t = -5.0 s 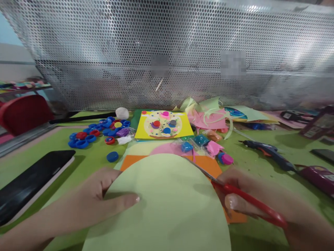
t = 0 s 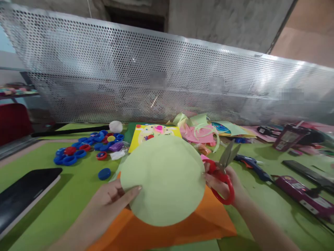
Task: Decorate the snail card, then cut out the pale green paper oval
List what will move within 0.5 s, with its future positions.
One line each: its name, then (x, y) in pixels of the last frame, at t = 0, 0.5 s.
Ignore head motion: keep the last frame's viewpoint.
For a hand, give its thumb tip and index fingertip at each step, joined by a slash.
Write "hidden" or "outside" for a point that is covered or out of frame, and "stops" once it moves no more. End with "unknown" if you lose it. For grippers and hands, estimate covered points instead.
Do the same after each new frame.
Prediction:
pale green paper oval: (163, 180) (166, 186)
right hand: (199, 177)/(209, 178) (205, 176)/(199, 170)

